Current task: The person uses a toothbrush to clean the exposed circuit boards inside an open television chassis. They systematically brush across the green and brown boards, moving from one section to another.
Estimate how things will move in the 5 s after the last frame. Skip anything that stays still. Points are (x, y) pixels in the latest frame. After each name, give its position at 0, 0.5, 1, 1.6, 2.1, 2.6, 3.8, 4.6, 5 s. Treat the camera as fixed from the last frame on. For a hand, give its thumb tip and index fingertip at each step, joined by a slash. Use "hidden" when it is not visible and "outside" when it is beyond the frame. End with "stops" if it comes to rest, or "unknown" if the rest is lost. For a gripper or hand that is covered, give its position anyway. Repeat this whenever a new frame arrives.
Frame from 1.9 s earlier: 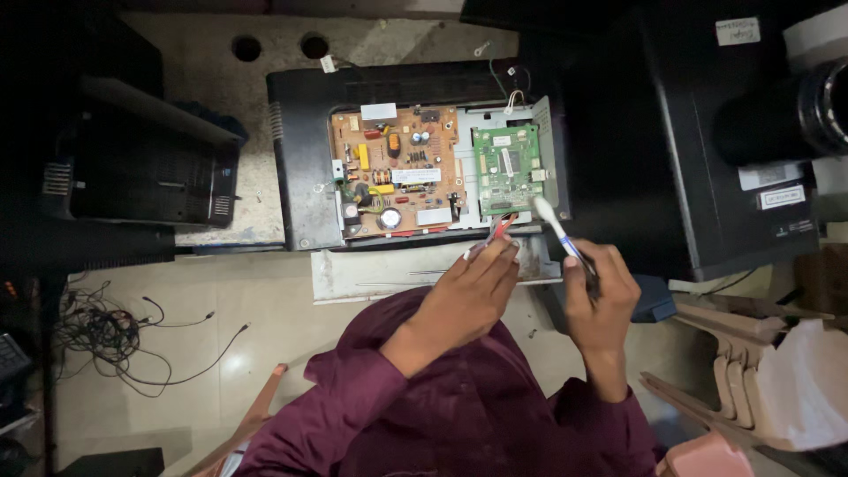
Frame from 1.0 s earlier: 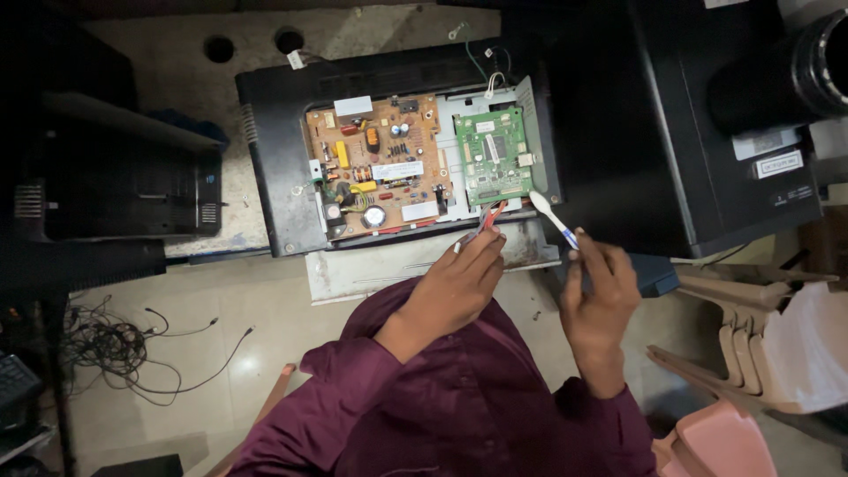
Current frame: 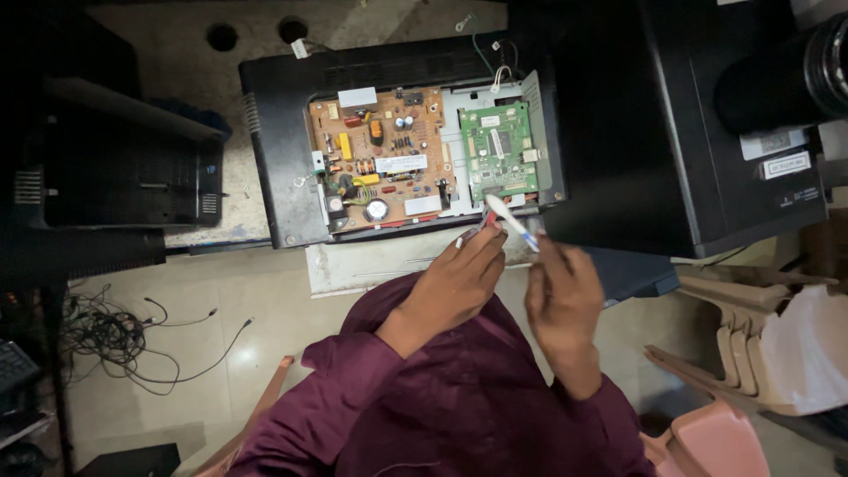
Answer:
white and blue toothbrush: (531, 241) (518, 208) (520, 220) (527, 217) (538, 203) (529, 196) (534, 146) (567, 96) (554, 82)
right hand: (540, 262)/(539, 234) (534, 242)/(528, 204) (534, 250)/(528, 213) (543, 249)/(536, 211) (555, 238)/(548, 201) (545, 227)/(535, 188) (565, 163)/(540, 137) (586, 111)/(557, 93) (575, 91)/(544, 90)

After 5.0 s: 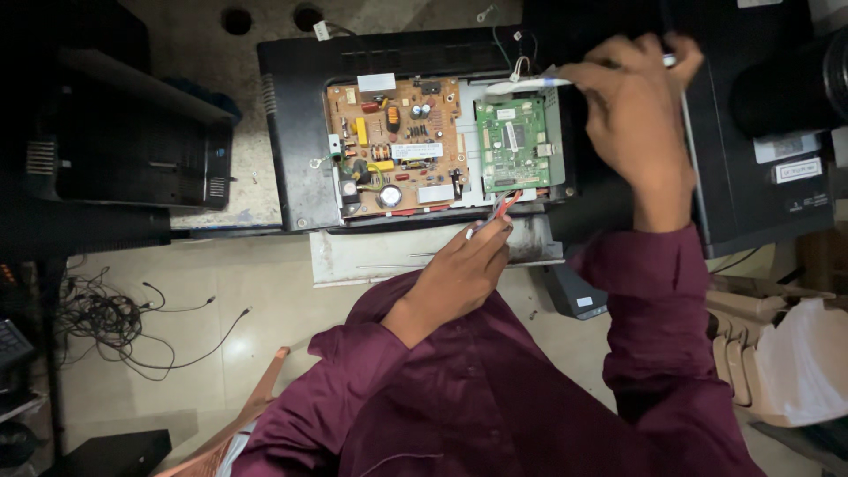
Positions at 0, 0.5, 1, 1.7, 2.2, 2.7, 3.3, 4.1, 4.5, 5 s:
white and blue toothbrush: (570, 77) (554, 79) (558, 90) (575, 136) (587, 152) (577, 127) (563, 122) (562, 171) (557, 172) (528, 144)
right hand: (590, 87)/(560, 84) (587, 96)/(552, 86) (581, 112)/(547, 102) (596, 153)/(573, 139) (604, 175)/(586, 156) (584, 133)/(575, 124) (574, 127)/(565, 126) (566, 188)/(566, 144) (548, 177)/(554, 165) (524, 152)/(531, 130)

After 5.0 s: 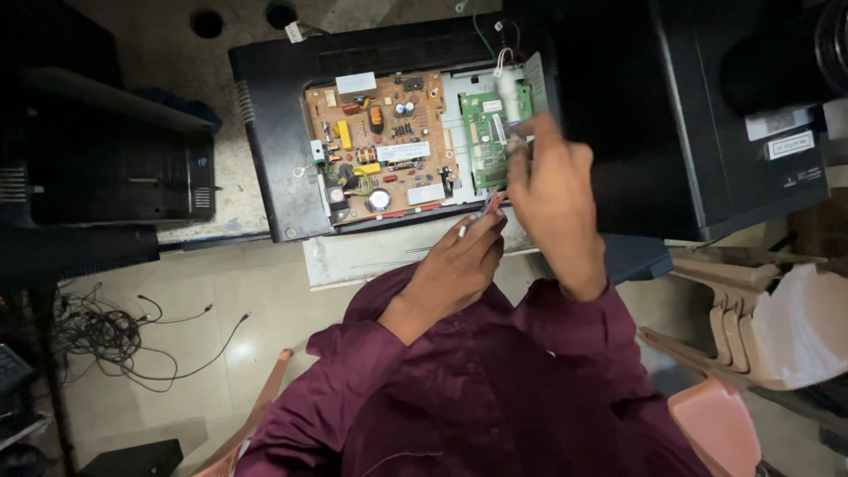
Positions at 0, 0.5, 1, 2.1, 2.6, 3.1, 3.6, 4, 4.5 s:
white and blue toothbrush: (518, 136) (489, 131) (515, 161) (504, 216) (540, 190) (542, 220) (538, 217) (547, 219) (592, 218)
red and orange wire bundle with white connector: (496, 203) (492, 205) (496, 202) (496, 203) (502, 197) (514, 209) stops
left hand: (490, 261)/(496, 241) (488, 262)/(495, 243) (489, 262)/(496, 239) (486, 267)/(498, 238) (511, 247)/(519, 221) (487, 225)/(498, 201) (477, 227)/(489, 215) stops
right hand: (515, 145)/(521, 121) (492, 144)/(496, 126) (519, 167)/(523, 149) (507, 233)/(508, 223) (543, 206)/(543, 183) (535, 237)/(538, 222) (531, 229)/(537, 226) (539, 230)/(544, 226) (575, 228)/(581, 218)

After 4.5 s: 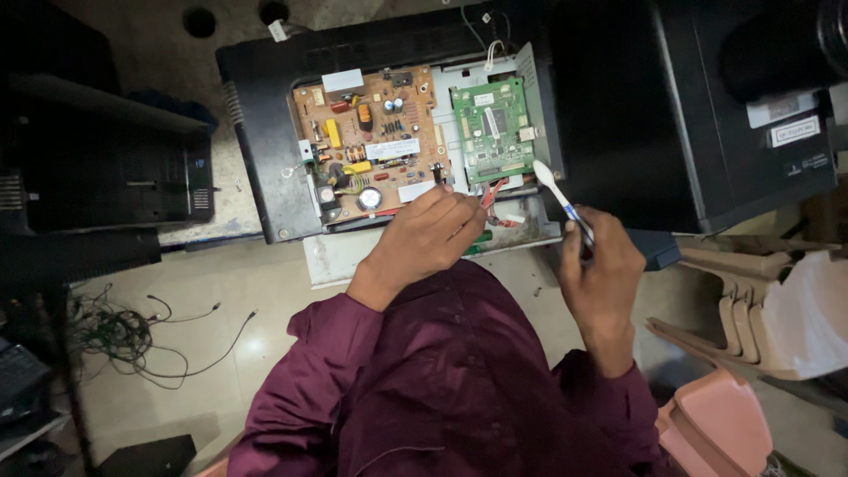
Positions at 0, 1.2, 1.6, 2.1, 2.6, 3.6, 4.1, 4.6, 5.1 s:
white and blue toothbrush: (574, 216) hidden hidden (351, 340) (351, 340) (351, 340) (430, 276) (451, 258) outside
left hand: (471, 221)/(481, 211) (461, 232)/(474, 213) (475, 249)/(479, 218) unknown
right hand: (571, 221)/(577, 211) (454, 232)/(456, 222) (497, 293)/(487, 271) (582, 315)/(583, 278) (617, 318)/(625, 285) (487, 288)/(490, 276) (449, 236)/(442, 225) (472, 248)/(465, 237) (680, 299)/(693, 283)

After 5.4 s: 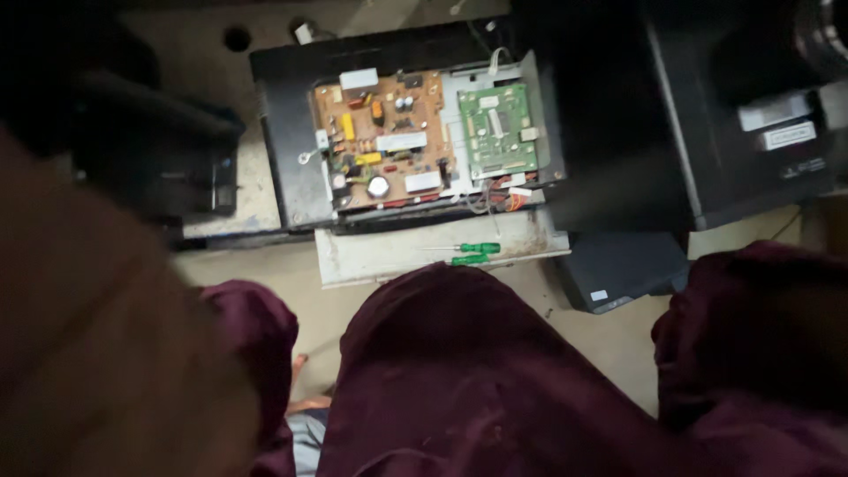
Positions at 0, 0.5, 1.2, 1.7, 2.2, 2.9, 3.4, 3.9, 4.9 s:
white and blue toothbrush: (757, 199) (674, 186) (563, 169) (529, 85) (534, 107) (519, 112) (514, 98) (513, 119) (500, 156)
red and orange wire bundle with white connector: (504, 199) (504, 199) (513, 187) (507, 179) (507, 180) (507, 180) (508, 179) (506, 181) (506, 188)
left hand: (197, 226)/(60, 31) (251, 145)/outside (512, 246)/(527, 201) (500, 233)/(518, 202) (499, 234)/(516, 202) (498, 235)/(515, 203) (498, 233)/(515, 202) (497, 233)/(513, 202) (491, 239)/(513, 207)
right hand: (720, 285)/(730, 271) (762, 232)/(767, 222) (569, 223)/(566, 194) (559, 213)/(562, 184) (561, 231)/(562, 188) (563, 224)/(560, 182) (566, 203)/(562, 167) (565, 200)/(571, 206) (555, 220)/(556, 222)

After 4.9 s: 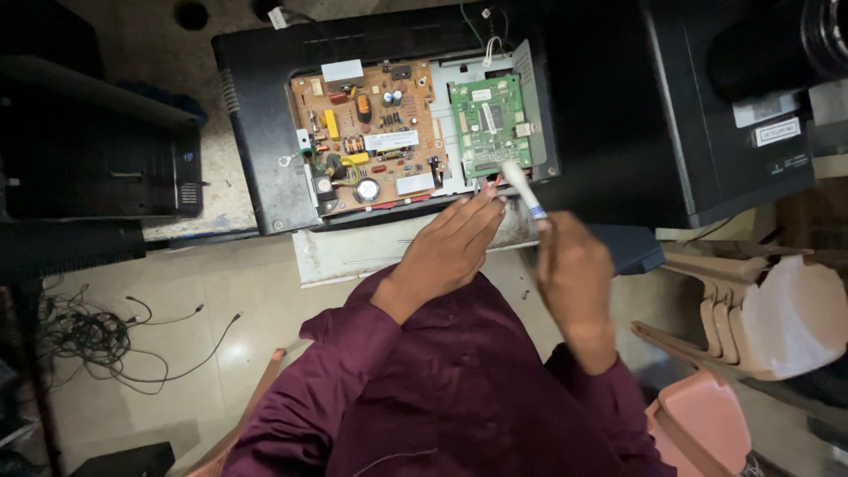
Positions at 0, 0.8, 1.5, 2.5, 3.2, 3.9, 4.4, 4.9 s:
white and blue toothbrush: (538, 213) (524, 210) (517, 208) (533, 188) (514, 163) (521, 154) (508, 154) (497, 177)
right hand: (544, 223)/(544, 225) (522, 220)/(525, 225) (521, 215)/(530, 224) (539, 210)/(546, 207) (522, 194)/(523, 185) (531, 172)/(533, 163) (517, 179)/(525, 174) (502, 204)/(511, 202)

